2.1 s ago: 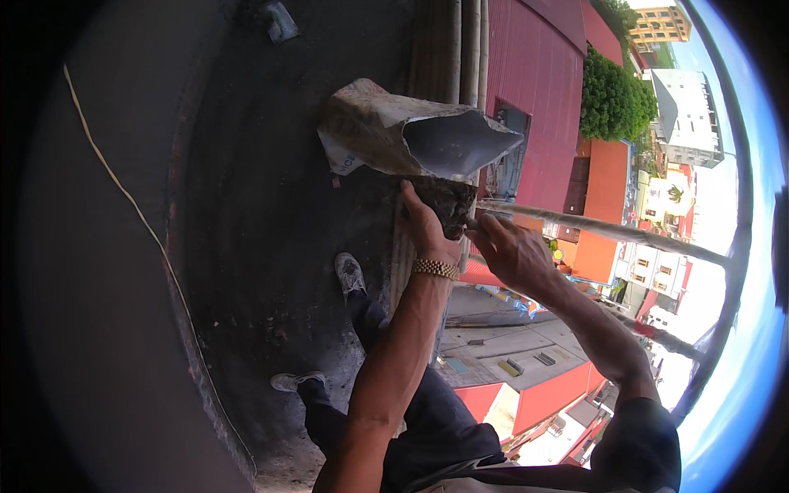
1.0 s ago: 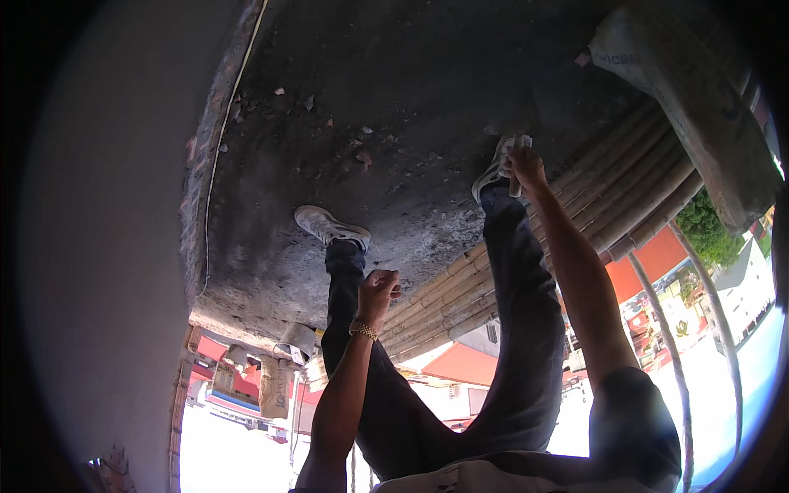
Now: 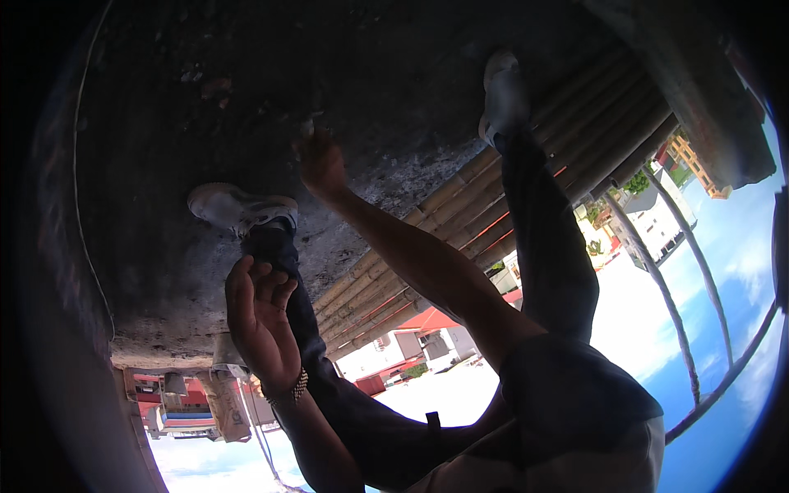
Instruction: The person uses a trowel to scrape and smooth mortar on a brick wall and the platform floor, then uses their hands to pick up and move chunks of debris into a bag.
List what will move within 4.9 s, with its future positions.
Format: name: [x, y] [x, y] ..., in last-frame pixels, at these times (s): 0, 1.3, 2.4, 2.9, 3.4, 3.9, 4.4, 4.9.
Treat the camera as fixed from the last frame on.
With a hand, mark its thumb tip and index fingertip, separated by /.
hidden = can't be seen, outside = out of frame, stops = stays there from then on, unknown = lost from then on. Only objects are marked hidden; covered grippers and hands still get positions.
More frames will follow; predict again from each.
pointed steel trowel: [311, 121] outside [369, 27] [736, 245] [737, 192] outside outside outside
clump of mortar debris: hidden [186, 22] outside [736, 211] hidden hidden hidden hidden
left hand: [242, 284]/[251, 257] [115, 23]/[100, 46] outside [747, 212]/[745, 180] [736, 197]/[730, 190] [202, 191]/[193, 198] [87, 110]/[87, 129] [103, 41]/[91, 55]
right hand: [304, 146]/[310, 143] outside [389, 88]/[405, 92] [731, 269]/[724, 264] [731, 219]/[726, 219] outside [184, 33]/outside outside

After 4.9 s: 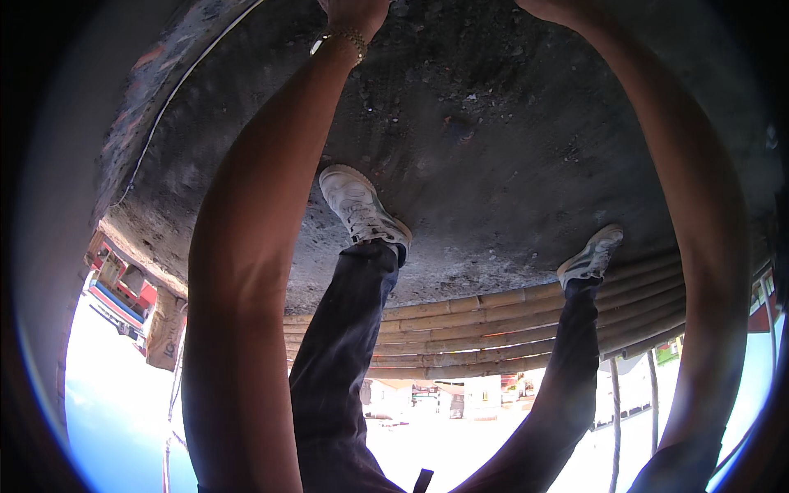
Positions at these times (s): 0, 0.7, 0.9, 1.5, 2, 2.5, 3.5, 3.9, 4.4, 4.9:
pointed steel trowel: [509, 32] [550, 74] [480, 87] [688, 367] [712, 366] [663, 225] [497, 124] [660, 36] [452, 114] [446, 108]
clump of mortar debris: hidden hidden [456, 47] [707, 356] [716, 362] hidden hidden hidden hidden hidden
clump of mortar debris: hidden hidden hidden hidden hidden hidden hidden [483, 124] [444, 142] [448, 142]
left hand: outside [457, 52]/[405, 43] [467, 33]/[429, 28] [712, 339]/[714, 322] [719, 371]/[718, 348] [507, 342]/[492, 340] [487, 345]/[477, 340] [476, 351]/[477, 338] [475, 345]/[473, 332] [422, 284]/[416, 269]
right hand: outside [554, 111]/[551, 90] [485, 120]/[483, 105] [679, 390]/[667, 386] [703, 378]/[694, 382] [649, 277]/[651, 268] [523, 155]/[534, 137] [646, 45]/[642, 45] [499, 144]/[497, 124] [509, 119]/[494, 104]

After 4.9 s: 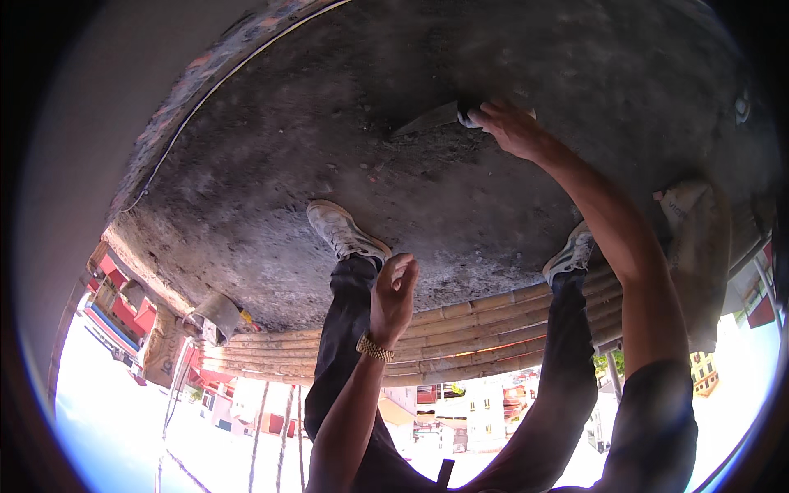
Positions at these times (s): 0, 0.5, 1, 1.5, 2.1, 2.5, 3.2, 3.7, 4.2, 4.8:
pointed steel trowel: [438, 120] [446, 152] [590, 286] [692, 349] [570, 241] [446, 168] [436, 128] [429, 170] [515, 255] [674, 369]
clump of mortar debris: [438, 143] [434, 136] [632, 270] [710, 357] hidden hidden hidden hidden hidden hidden
left hand: [416, 263]/[411, 254] [433, 123]/[399, 108] [614, 255]/[615, 233] [697, 348]/[695, 329] [430, 299]/[423, 288] [329, 214]/[314, 201] [357, 146]/[338, 135] [390, 144]/[372, 124] [546, 221]/[546, 199] [651, 333]/[643, 328]
right hand: [491, 127]/[478, 115] [456, 171]/[457, 166] [591, 313]/[579, 306] [688, 357]/[680, 363] [564, 299]/[568, 298] [417, 200]/[429, 196] [469, 147]/[468, 135] [432, 184]/[434, 191] [526, 282]/[502, 283] [672, 382]/[668, 384]

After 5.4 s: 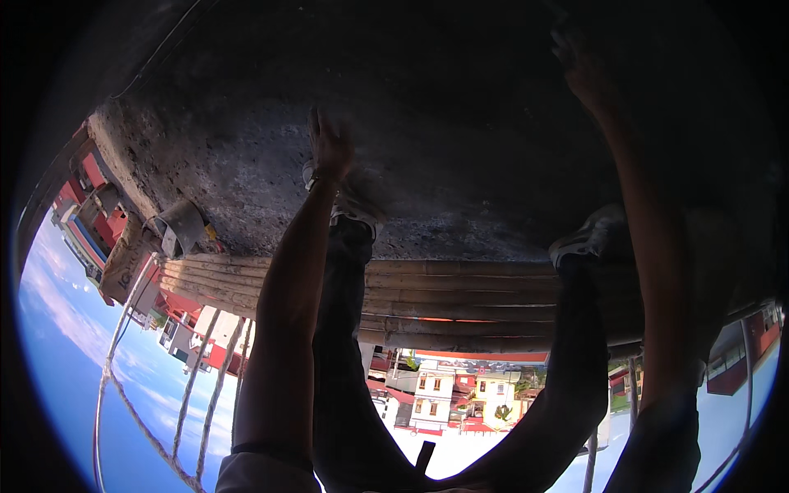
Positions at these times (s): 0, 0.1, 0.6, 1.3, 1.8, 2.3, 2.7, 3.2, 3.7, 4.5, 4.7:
pointed steel trowel: [557, 22] [561, 34] [580, 106] [585, 243] [673, 392] [684, 348] [685, 352] [687, 367] hidden [109, 170] [73, 169]
open cement sack with white lining: [713, 283] [713, 283] [713, 283] [713, 283] [713, 283] [696, 291] [712, 290] [690, 328] [308, 221] [242, 148] [221, 157]
clump of mortar debris: hidden hidden hidden [604, 213] [679, 384] hidden hidden hidden hidden hidden hidden
left hand: [359, 113]/[331, 100] [359, 82]/[329, 73] [447, 100]/[427, 75] [621, 252]/[610, 193] [669, 396]/[677, 369] [682, 336]/[674, 318] [715, 340]/[710, 329] [652, 481]/[630, 468] [208, 392]/[253, 400] [153, 285]/[181, 279] [152, 280]/[175, 282]
right hand: [576, 63]/[575, 44] [535, 41]/[528, 20] [547, 136]/[551, 127] [580, 282]/[551, 293] [664, 408]/[653, 407] [660, 355]/[669, 357] [702, 339]/[702, 342] [720, 409]/[714, 408] [409, 437]/[454, 477] [163, 234]/[165, 238] [106, 248]/[101, 259]

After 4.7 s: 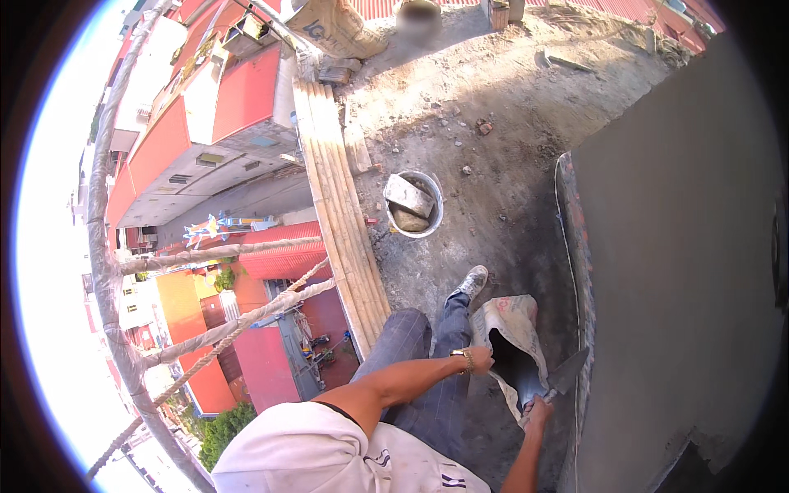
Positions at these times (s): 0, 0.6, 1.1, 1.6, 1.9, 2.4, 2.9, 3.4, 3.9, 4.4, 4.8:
pointed steel trowel: [565, 373] [605, 330] [492, 105] [322, 11] [324, 30] [348, 32] [361, 28] [415, 27] outside outside [642, 6]
open cement sack with white lining: [512, 351] [524, 307] [430, 117] [313, 49] [339, 63] [334, 56] [340, 51] [376, 42] outside outside outside
left hand: [494, 362]/[483, 364] [486, 291]/[449, 292] [350, 104]/[351, 119] [263, 52]/[261, 59] [276, 58]/[278, 66] [282, 75]/[285, 84] [295, 74]/[299, 79] [344, 57]/[346, 63] outside outside outside
right hand: [538, 398]/[539, 402] [561, 359]/[558, 368] [471, 116]/[469, 118] [305, 29]/[309, 33] [311, 45]/[315, 50] [338, 50]/[347, 54] [356, 46]/[361, 49] [409, 33]/[412, 36] outside outside [631, 5]/[631, 6]

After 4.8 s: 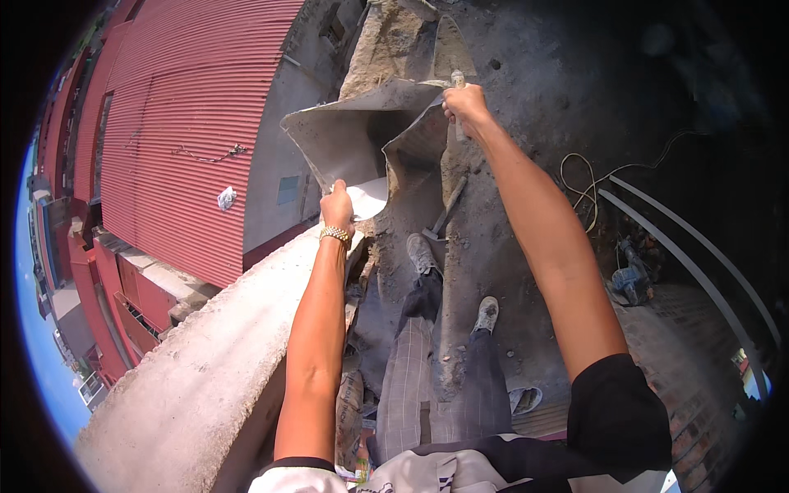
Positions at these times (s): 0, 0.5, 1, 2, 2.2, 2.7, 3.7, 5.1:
pointed steel trowel: [454, 59] [493, 124] [485, 370] [429, 406] [445, 388] [464, 401] [479, 394] [468, 409]
open cement sack with white lining: [370, 142] [386, 156] [404, 179] [472, 360] [472, 360] [472, 360] hidden hidden
left hand: [341, 178]/[352, 195] [372, 200]/[365, 209] [348, 226]/[345, 229] [466, 312]/[477, 304] [484, 308]/[500, 305] [515, 349]/[527, 339] [483, 358]/[496, 358] [482, 363]/[496, 362]
right hand: [447, 92]/[450, 95] [479, 173]/[487, 175] [468, 394]/[469, 397] [421, 395]/[418, 395] [434, 383]/[432, 384] [455, 396]/[456, 398] [467, 396]/[469, 397] [465, 404]/[465, 406]

